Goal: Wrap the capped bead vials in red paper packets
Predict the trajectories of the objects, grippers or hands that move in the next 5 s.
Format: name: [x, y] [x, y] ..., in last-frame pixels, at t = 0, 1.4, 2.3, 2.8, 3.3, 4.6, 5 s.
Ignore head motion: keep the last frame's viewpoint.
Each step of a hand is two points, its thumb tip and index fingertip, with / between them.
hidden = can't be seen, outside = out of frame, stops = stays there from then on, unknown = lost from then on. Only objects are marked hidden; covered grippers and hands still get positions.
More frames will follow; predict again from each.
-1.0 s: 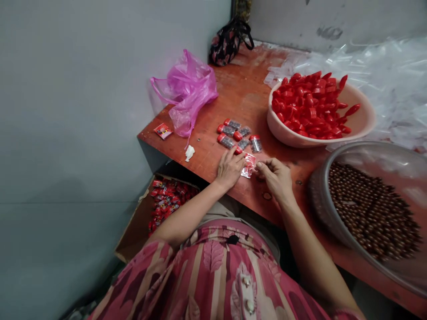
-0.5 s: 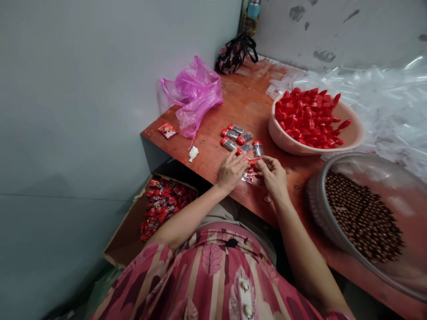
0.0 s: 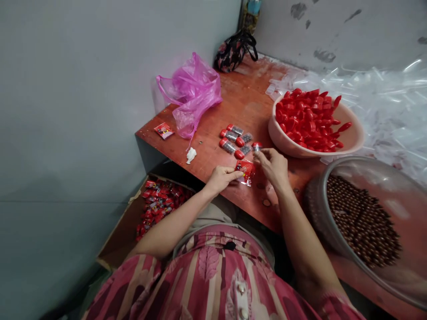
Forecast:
red-capped bead vial: [257, 149] [247, 177] [250, 177] [246, 173] [246, 174] [247, 179] [246, 180]
right hand: [254, 153]/[256, 154] [250, 179]/[252, 175] [251, 181]/[252, 177] [248, 178]/[252, 174] [248, 182]/[252, 178] [247, 185]/[250, 184] [248, 186]/[251, 183]

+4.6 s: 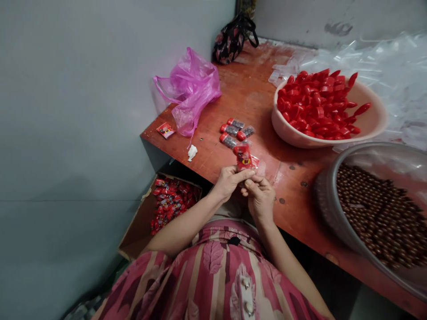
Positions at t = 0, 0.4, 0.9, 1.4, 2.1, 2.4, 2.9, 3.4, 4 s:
red-capped bead vial: [246, 173] [244, 174] [242, 176] [240, 176] [244, 176] [241, 175] [242, 178] [241, 182] [221, 164]
red printed packet: [244, 162] [239, 158] [235, 161] [234, 161] [238, 161] [235, 158] [238, 159] [239, 163] [214, 145]
left hand: [256, 170]/[254, 175] [250, 165]/[248, 170] [247, 165]/[247, 170] [245, 166]/[246, 167] [247, 167]/[252, 170] [242, 165]/[249, 168] [241, 164]/[244, 170] [244, 167]/[246, 173] [225, 153]/[230, 160]
right hand: [247, 180]/[251, 178] [247, 180]/[251, 177] [245, 183]/[249, 180] [244, 185]/[248, 182] [246, 183]/[249, 181] [247, 181]/[247, 179] [252, 176]/[246, 169] [252, 176]/[250, 179] [237, 221]/[237, 225]

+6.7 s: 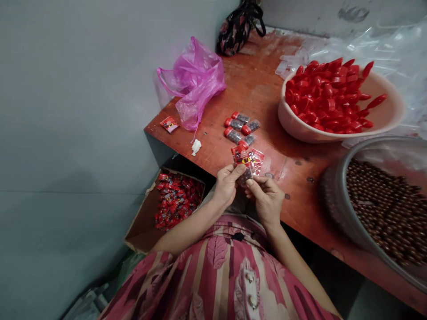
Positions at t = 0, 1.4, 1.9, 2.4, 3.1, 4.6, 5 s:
red-capped bead vial: [246, 142] [246, 142] [246, 142] [246, 142] [246, 142] [251, 165] [255, 165]
red printed packet: [256, 160] [256, 160] [256, 160] [254, 159] [237, 163] [243, 149] [251, 148]
left hand: [246, 164]/[246, 169] [244, 174]/[246, 181] [218, 177]/[220, 169] [253, 161]/[256, 157] [243, 163]/[242, 169] [250, 154]/[249, 157] [257, 157]/[256, 161]
right hand: [248, 180]/[250, 178] [243, 173]/[250, 177] [262, 165]/[262, 174] [268, 162]/[270, 170] [247, 153]/[246, 148] [251, 173]/[252, 172] [255, 171]/[255, 171]

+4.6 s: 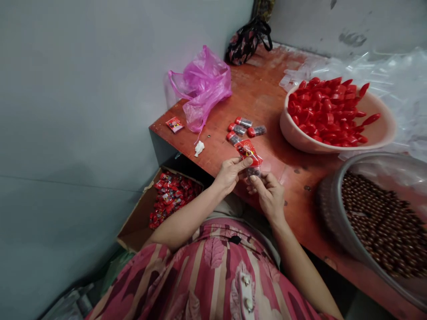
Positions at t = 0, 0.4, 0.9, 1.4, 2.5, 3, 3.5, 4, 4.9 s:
red printed packet: [248, 153] [255, 153] [256, 156] [260, 164] [250, 153] [251, 151] [251, 154] [246, 157] [246, 160]
left hand: [253, 159]/[251, 161] [259, 162]/[258, 166] [262, 165]/[258, 173] [261, 178]/[255, 182] [258, 164]/[259, 169] [252, 160]/[256, 169] [252, 162]/[254, 169] [250, 164]/[253, 169] [252, 169]/[253, 175]
right hand: [252, 177]/[252, 176] [256, 176]/[255, 176] [255, 175]/[254, 179] [263, 157]/[265, 154] [251, 181]/[255, 182] [252, 179]/[255, 180] [251, 181]/[255, 182] [249, 183]/[253, 185] [247, 183]/[251, 185]

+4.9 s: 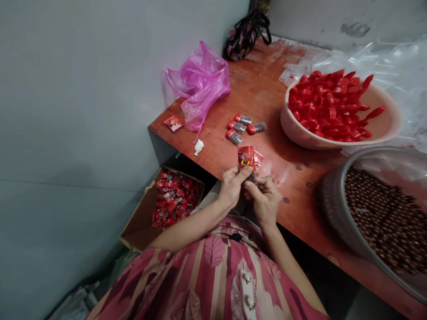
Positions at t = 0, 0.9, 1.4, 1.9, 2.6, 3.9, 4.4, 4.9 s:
red-capped bead vial: [249, 175] [255, 168] [253, 168] [255, 169] [254, 169] [249, 174] [232, 178] hidden
red printed packet: [246, 158] [254, 153] [253, 154] [254, 153] [255, 154] [246, 160] [230, 168] hidden
left hand: [252, 168]/[253, 173] [245, 167]/[247, 164] [244, 167]/[248, 167] [246, 168]/[249, 166] [244, 165]/[246, 167] [253, 166]/[249, 173] [232, 177]/[233, 176] [247, 168]/[248, 158]
right hand: [248, 181]/[252, 183] [256, 177]/[260, 182] [253, 179]/[257, 184] [255, 178]/[259, 183] [253, 179]/[257, 184] [247, 181]/[257, 176] [239, 187]/[253, 177] [263, 170]/[267, 174]

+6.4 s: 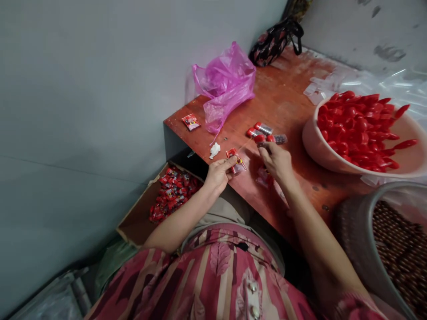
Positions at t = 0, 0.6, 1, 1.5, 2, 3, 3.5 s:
red-capped bead vial: [263, 145] [263, 175] [269, 178] [273, 180] [269, 183] hidden hidden
red printed packet: [236, 162] [264, 162] [281, 163] [288, 168] [278, 173] hidden hidden
red printed packet: hidden [278, 172] [278, 172] [278, 172] [278, 172] [274, 176] [268, 173]
left hand: [239, 155]/[236, 161] [261, 158]/[256, 163] [278, 167]/[271, 167] [281, 174]/[276, 176] [277, 180]/[272, 184] [271, 174]/[276, 169] [270, 170]/[265, 177]
right hand: [261, 150]/[259, 151] [264, 183]/[260, 184] [270, 184]/[267, 182] [272, 184]/[269, 184] [271, 185]/[275, 183] [287, 176]/[287, 178] [276, 168]/[281, 163]

